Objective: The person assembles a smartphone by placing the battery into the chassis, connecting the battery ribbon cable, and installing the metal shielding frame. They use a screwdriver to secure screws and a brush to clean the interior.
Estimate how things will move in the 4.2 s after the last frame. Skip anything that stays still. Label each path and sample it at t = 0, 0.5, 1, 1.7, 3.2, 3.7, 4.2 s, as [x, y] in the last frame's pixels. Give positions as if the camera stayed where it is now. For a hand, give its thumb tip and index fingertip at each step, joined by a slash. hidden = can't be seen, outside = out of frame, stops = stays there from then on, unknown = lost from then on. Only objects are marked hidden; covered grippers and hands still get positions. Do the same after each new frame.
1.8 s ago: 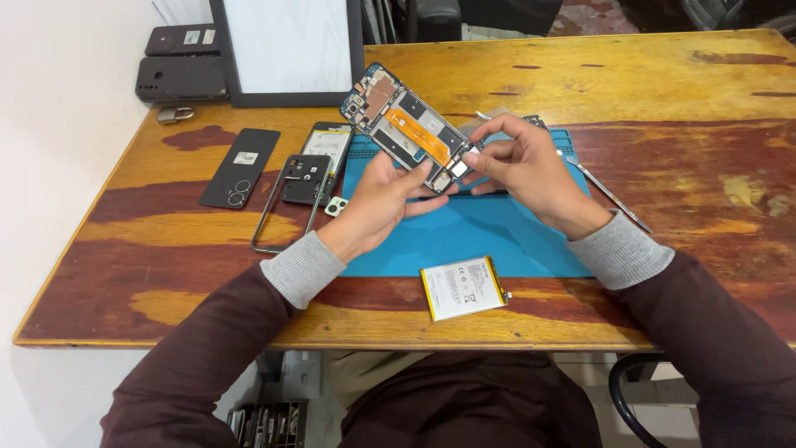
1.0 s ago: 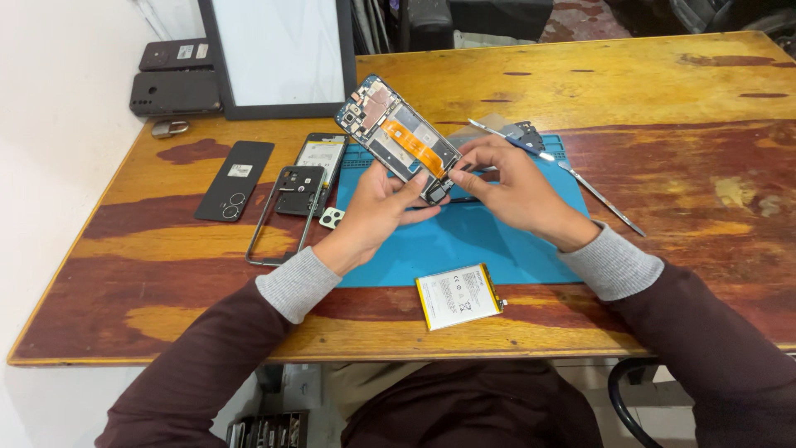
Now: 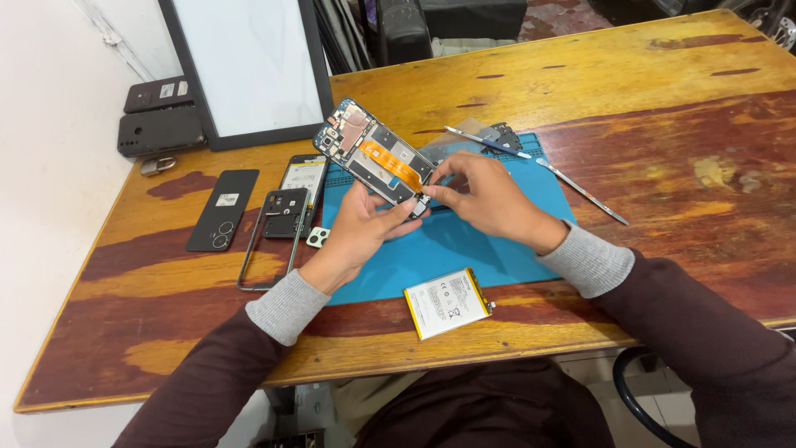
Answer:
right hand: [427, 192]/[432, 185] [425, 199]/[435, 165] [434, 180]/[429, 176] [426, 191]/[429, 192] [434, 165]/[430, 185] [428, 186]/[419, 178] [428, 186]/[421, 181]

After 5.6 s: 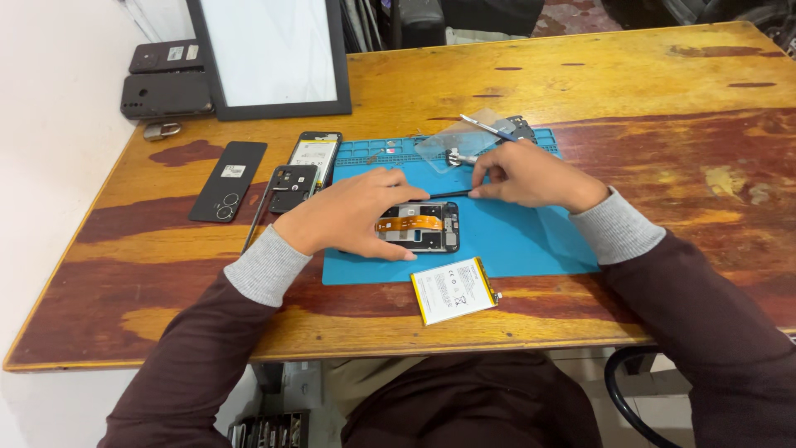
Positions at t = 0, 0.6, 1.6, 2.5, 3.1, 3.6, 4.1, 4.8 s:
black cleaning brush: [465, 193] [493, 181] [528, 185] [528, 188] [529, 187] [522, 188] [518, 188] [533, 191]
black phone midframe with camera shield: [280, 212] [280, 212] [280, 212] [280, 212] [280, 212] [280, 212] [272, 227] [265, 195]
left hand: [410, 261]/[425, 199] [436, 275]/[448, 226] [444, 296]/[457, 241] [437, 294]/[457, 245] [437, 296]/[458, 244] [335, 208]/[341, 186] [320, 232]/[327, 203] [388, 233]/[389, 209]
right hand: [475, 197]/[478, 190] [504, 189]/[513, 180] [539, 192]/[547, 183] [537, 198]/[545, 189] [538, 196]/[547, 189] [535, 196]/[547, 188] [536, 193]/[546, 187] [513, 155]/[519, 145]

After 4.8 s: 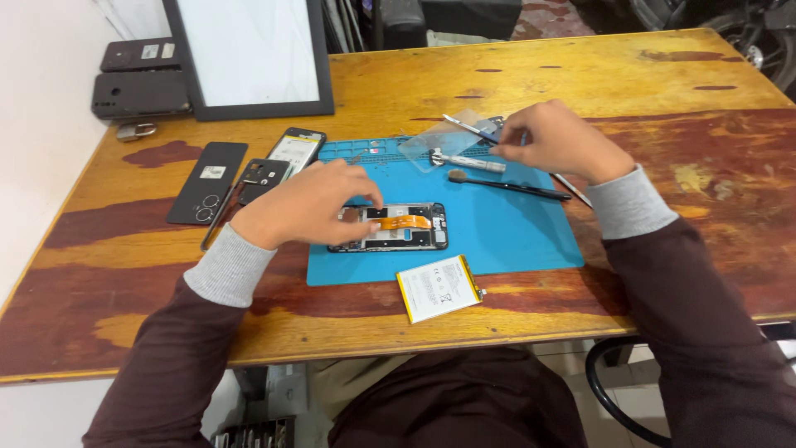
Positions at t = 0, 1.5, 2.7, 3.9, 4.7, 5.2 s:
white battery with yellow edges: [438, 289] [402, 157] [401, 226] stops
left hand: [372, 233]/[374, 210] [402, 186]/[408, 163] [372, 179]/[356, 192] [369, 222]/[361, 194] [382, 249]/[385, 197] [382, 248]/[344, 198]
right hand: [495, 156]/[501, 145] [416, 209]/[419, 135] [422, 250]/[403, 210] [437, 257]/[420, 221] [437, 270]/[429, 234] [398, 250]/[374, 210]

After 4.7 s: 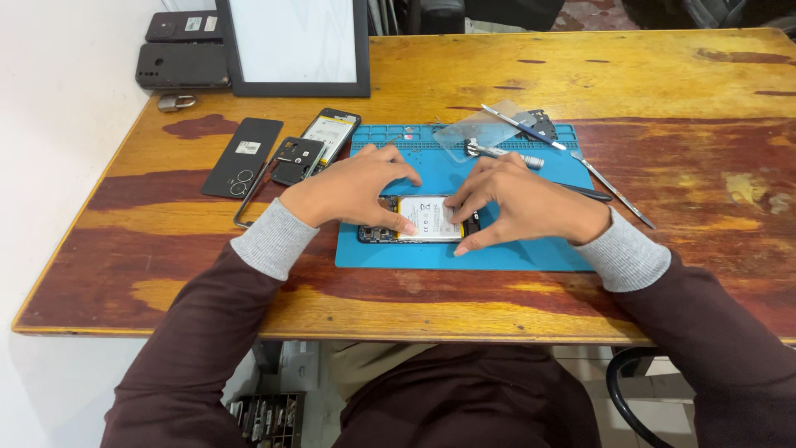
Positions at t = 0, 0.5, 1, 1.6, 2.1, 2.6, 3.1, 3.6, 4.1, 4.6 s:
left hand: [409, 238]/[414, 186] [408, 238]/[373, 185] [410, 234]/[360, 184] [411, 235]/[361, 185] [372, 216]/[359, 165] [374, 219]/[362, 164] stops
right hand: [464, 263]/[456, 226] [426, 240]/[404, 199] [410, 253]/[402, 202] [407, 253]/[396, 200] [398, 252]/[394, 202] [403, 255]/[400, 202] [400, 253]/[396, 202] [402, 251]/[402, 199] [403, 248]/[405, 206] [404, 247]/[405, 205]

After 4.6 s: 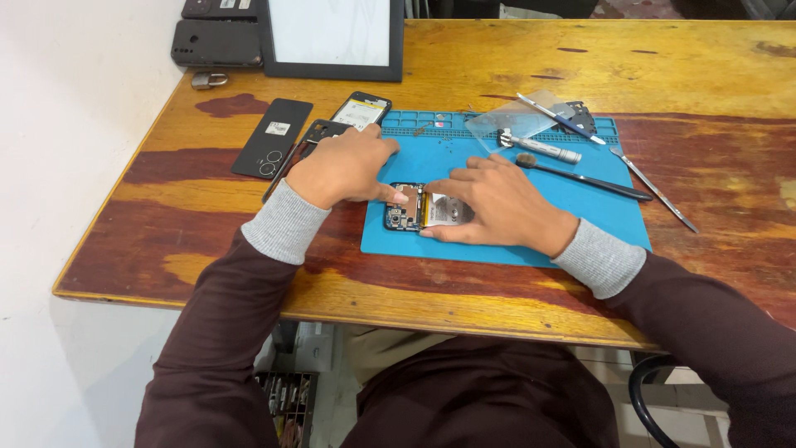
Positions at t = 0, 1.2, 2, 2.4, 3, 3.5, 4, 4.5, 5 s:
right hand: [428, 239]/[431, 196] [427, 239]/[426, 194] [424, 239]/[422, 194] [426, 240]/[430, 191] [419, 244]/[425, 192] [421, 247]/[425, 196] [422, 244]/[427, 196] [423, 245]/[420, 210] [422, 242]/[422, 208]

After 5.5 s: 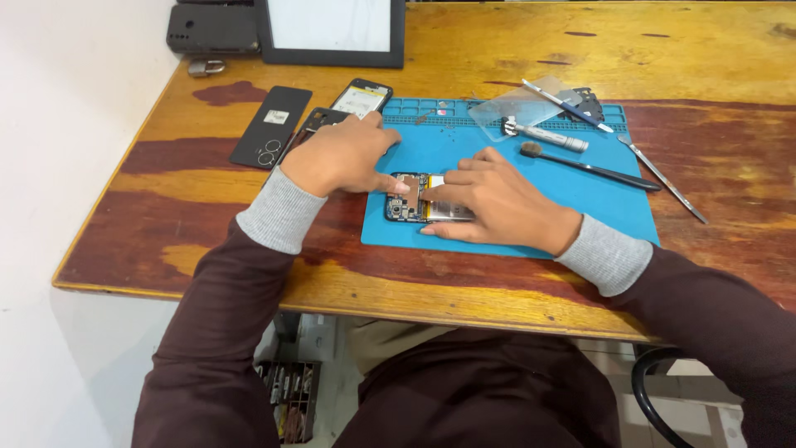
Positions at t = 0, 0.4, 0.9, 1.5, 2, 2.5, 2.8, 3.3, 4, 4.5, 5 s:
left hand: [403, 196]/[394, 139] [404, 196]/[395, 140] [410, 170]/[400, 139] [419, 186]/[412, 126] [417, 194]/[431, 184] [402, 195]/[417, 202] [460, 232]/[475, 213] [452, 209]/[473, 183] [418, 189]/[439, 148] [406, 193]/[413, 193] [404, 196]/[414, 193]
right hand: [428, 236]/[423, 197] [428, 237]/[427, 199] [422, 236]/[425, 203] [470, 212]/[478, 191] [513, 167]/[524, 153] [529, 180]/[515, 171] [536, 191]/[513, 169] [558, 162]/[557, 143] [540, 178]/[537, 150] stops

